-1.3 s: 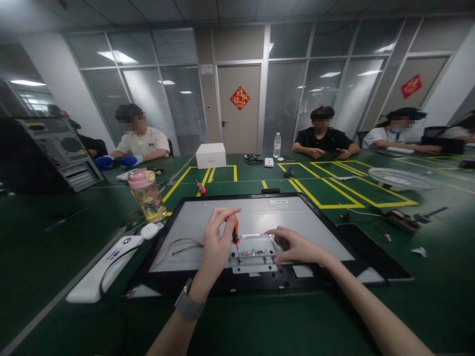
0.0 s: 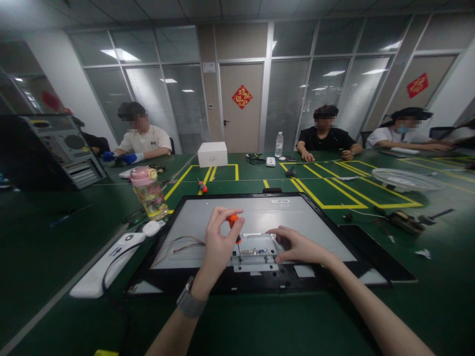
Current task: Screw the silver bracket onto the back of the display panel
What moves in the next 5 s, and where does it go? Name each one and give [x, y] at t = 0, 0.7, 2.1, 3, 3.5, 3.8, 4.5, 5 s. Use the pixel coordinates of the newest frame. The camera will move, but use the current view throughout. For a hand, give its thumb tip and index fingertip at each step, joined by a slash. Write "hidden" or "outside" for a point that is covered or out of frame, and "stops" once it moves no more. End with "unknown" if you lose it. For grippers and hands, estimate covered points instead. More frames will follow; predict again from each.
orange and black screwdriver: [237, 235] [236, 235] [229, 236] [253, 241] [257, 240] [253, 237] stops
left hand: [238, 218]/[242, 212] [239, 218]/[240, 212] [228, 215]/[228, 227] [256, 229]/[256, 233] [255, 232]/[258, 224] [248, 224]/[253, 216] [249, 223]/[256, 216] [246, 222]/[255, 212]

